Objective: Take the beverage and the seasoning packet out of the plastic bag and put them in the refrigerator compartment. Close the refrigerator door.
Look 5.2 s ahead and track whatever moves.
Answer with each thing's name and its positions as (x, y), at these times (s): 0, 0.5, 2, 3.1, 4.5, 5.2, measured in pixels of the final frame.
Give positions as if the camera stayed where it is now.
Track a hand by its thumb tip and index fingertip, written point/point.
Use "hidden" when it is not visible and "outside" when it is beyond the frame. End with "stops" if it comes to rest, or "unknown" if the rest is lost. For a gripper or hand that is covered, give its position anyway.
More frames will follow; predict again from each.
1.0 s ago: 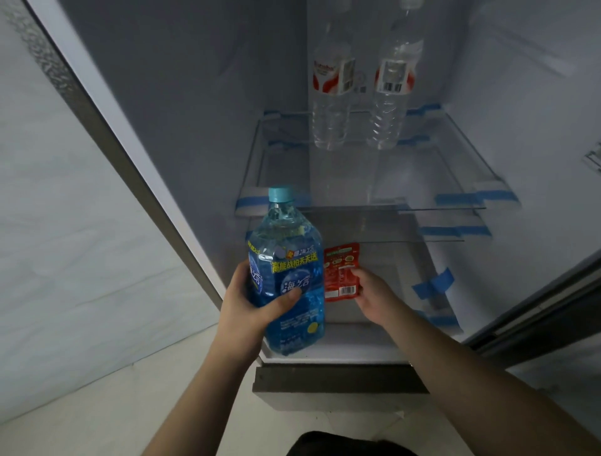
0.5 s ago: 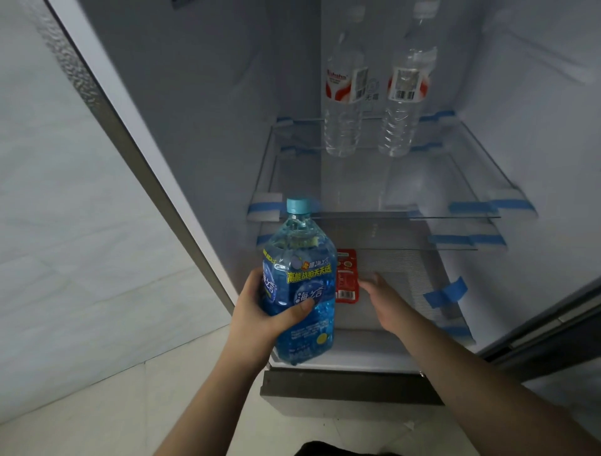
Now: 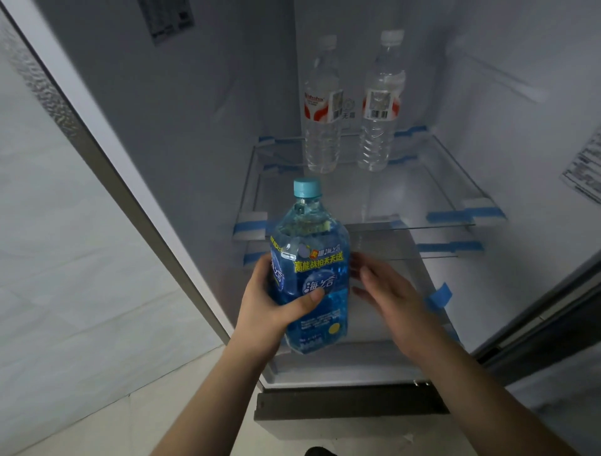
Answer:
blue beverage bottle: (310, 273) (355, 195) (358, 147) (349, 132) (348, 146) (348, 146)
left hand: (321, 295)/(298, 259) (362, 221)/(334, 183) (363, 177)/(339, 135) (343, 170)/(325, 139) (405, 363)/(408, 316) outside
right hand: (362, 269)/(347, 255) (377, 232)/(378, 189) (365, 190)/(377, 160) (350, 177)/(367, 155) (435, 388)/(448, 359) outside

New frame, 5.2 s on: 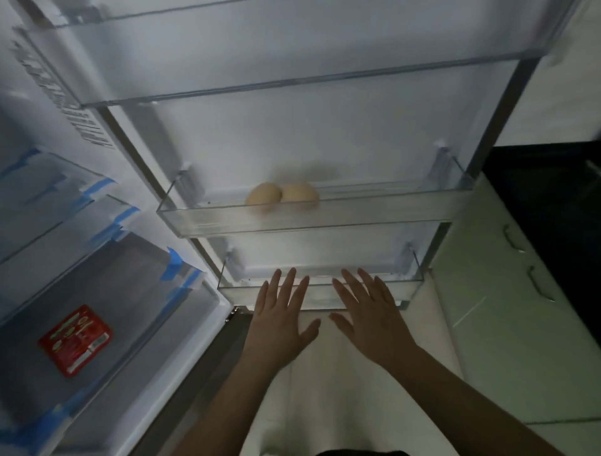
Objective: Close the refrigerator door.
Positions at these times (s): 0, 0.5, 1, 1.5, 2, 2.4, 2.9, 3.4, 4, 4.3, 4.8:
refrigerator door: (310, 141) (310, 141) (310, 141) (318, 161) (310, 193) (306, 248) (236, 288) (140, 306) (62, 258) (60, 245) (28, 244)
left hand: (316, 319)/(304, 280) (323, 328)/(322, 280) (305, 337)/(316, 294) (263, 382)/(279, 334) outside/(255, 418) outside outside outside outside outside outside
right hand: (333, 312)/(339, 284) (375, 319)/(377, 279) (370, 349)/(372, 304) (339, 420)/(339, 368) outside outside outside outside outside outside outside

